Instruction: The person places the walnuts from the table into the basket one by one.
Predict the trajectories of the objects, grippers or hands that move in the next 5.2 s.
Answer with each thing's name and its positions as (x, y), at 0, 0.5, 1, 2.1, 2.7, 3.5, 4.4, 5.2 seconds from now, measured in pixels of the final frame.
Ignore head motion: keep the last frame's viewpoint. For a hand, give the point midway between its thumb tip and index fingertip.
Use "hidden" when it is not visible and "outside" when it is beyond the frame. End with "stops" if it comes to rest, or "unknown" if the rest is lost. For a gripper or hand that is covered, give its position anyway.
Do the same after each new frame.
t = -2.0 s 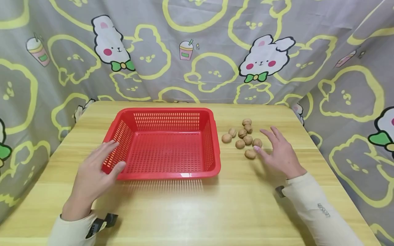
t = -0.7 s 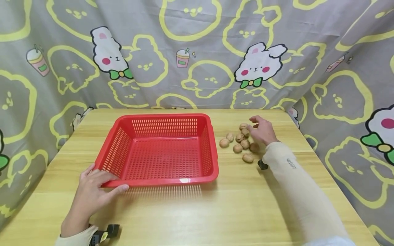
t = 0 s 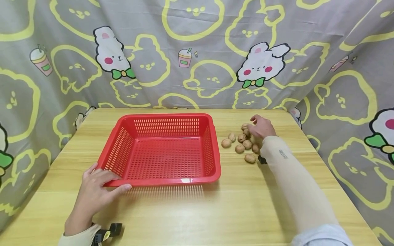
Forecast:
brown walnut: (245, 127) (244, 126) (245, 127) (245, 120) (245, 114) (240, 107) (227, 105) (213, 105)
right hand: (252, 121) (248, 122) (247, 125) (247, 119) (246, 113) (242, 106) (227, 106) (211, 104)

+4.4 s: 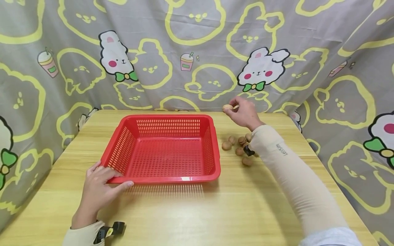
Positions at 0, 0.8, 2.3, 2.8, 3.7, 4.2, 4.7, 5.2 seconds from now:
brown walnut: (227, 108) (213, 108) (191, 111) (184, 117) (181, 142) hidden hidden hidden
right hand: (227, 108) (212, 107) (187, 110) (180, 116) (178, 144) (181, 153) (182, 154) (183, 156)

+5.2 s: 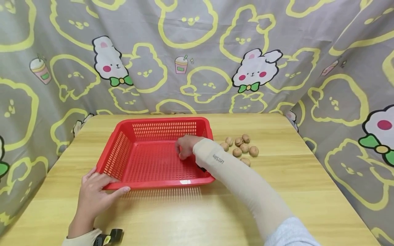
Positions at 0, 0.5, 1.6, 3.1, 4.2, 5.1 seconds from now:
right hand: (180, 159) (180, 157) (191, 134) (239, 127) (248, 137) (247, 138)

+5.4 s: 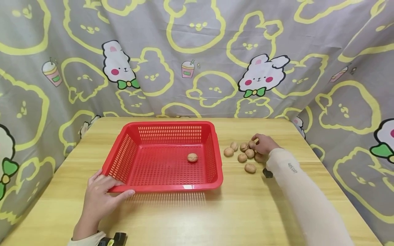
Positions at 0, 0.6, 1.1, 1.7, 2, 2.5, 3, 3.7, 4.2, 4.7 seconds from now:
brown walnut: (252, 144) (254, 144) (256, 139) (255, 133) (254, 131) (250, 127) (245, 125) (236, 124) (230, 123) (223, 122)
right hand: (253, 143) (255, 142) (257, 137) (255, 132) (252, 131) (248, 128) (243, 125) (234, 125) (228, 124) (220, 123)

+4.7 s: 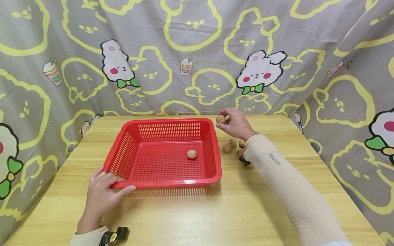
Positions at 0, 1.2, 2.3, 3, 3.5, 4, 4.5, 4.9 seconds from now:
brown walnut: (221, 119) (200, 115) (183, 124) (179, 146) (184, 157) (184, 158) (184, 161) (185, 161)
right hand: (218, 120) (196, 117) (178, 124) (175, 148) (181, 162) (181, 163) (180, 163) (175, 156)

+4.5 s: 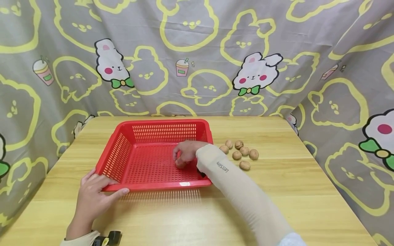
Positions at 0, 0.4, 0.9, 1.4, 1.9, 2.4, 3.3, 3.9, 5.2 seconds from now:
brown walnut: (254, 154) (254, 154) (254, 154) (254, 154) (254, 154) (254, 154) (254, 154) (255, 153) (252, 140)
right hand: (176, 165) (171, 157) (170, 144) (185, 130) (215, 125) (239, 130) (253, 149) (254, 155) (252, 141)

